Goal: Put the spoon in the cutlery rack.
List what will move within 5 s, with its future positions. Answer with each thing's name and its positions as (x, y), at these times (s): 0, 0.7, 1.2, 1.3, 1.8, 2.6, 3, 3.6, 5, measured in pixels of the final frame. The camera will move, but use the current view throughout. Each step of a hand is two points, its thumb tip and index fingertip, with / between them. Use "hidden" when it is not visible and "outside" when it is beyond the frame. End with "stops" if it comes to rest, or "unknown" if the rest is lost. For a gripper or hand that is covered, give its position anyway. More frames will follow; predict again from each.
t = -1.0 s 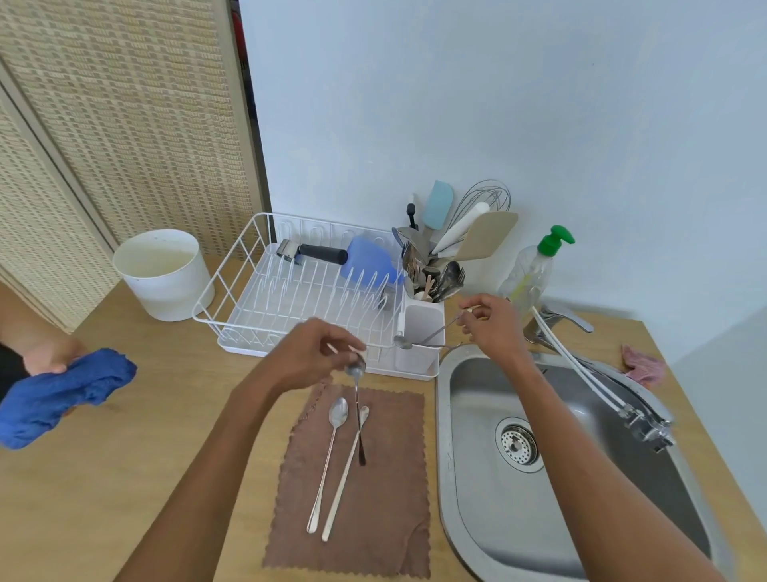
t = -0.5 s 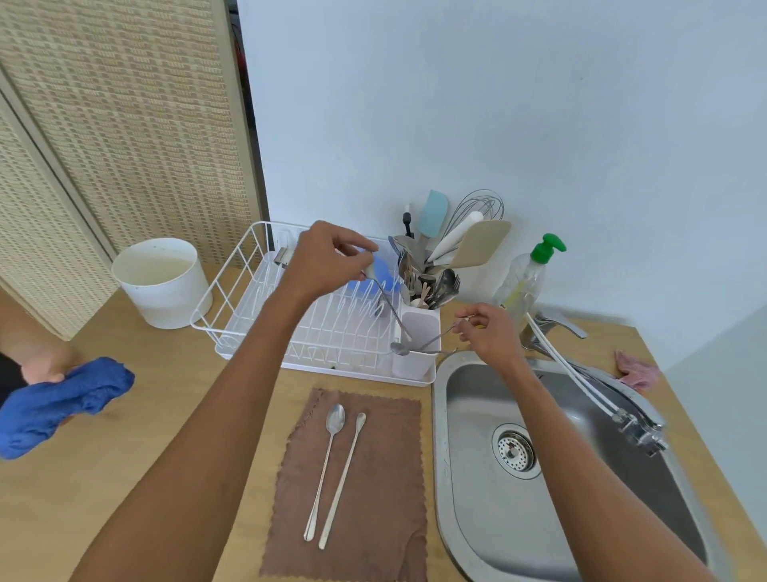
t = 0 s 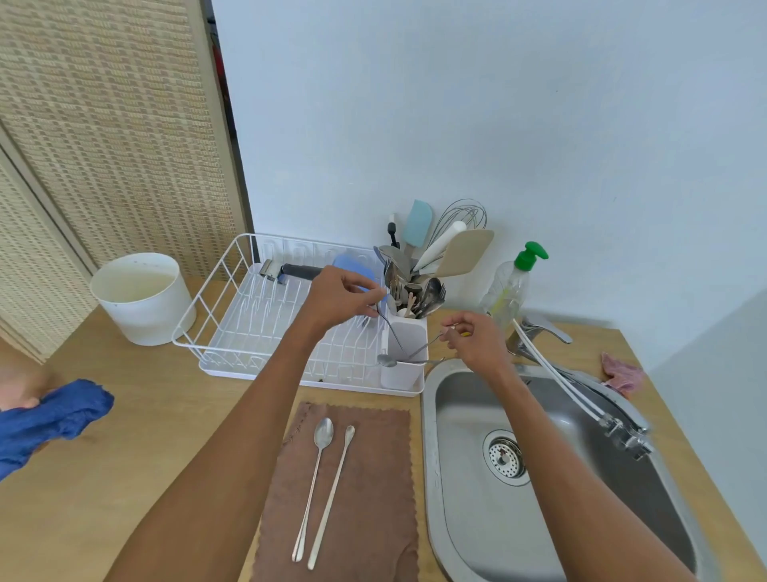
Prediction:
long spoon with large oval bowl: (313, 485) (313, 485) (313, 485) (313, 485) (312, 485) (331, 444) (322, 449) (331, 383) (383, 338)
long stirring spoon with tiny bowl: (331, 497) (331, 497) (331, 497) (331, 497) (332, 494) (383, 444) (432, 375) (424, 352) (426, 349)
left hand: (384, 293)/(381, 294) (388, 301)/(378, 319) (371, 307)/(365, 329) (350, 330)/(346, 355) (325, 431)/(322, 423) (343, 387)/(348, 390) (340, 386)/(338, 392) (312, 332)/(315, 324) (384, 326)/(378, 326)
right hand: (452, 329)/(444, 326) (450, 327)/(442, 322) (462, 343)/(461, 335) (452, 377)/(447, 370) (353, 433)/(353, 429) (419, 390)/(419, 397) (470, 346)/(466, 349) (448, 329)/(446, 333) (440, 333)/(443, 338)

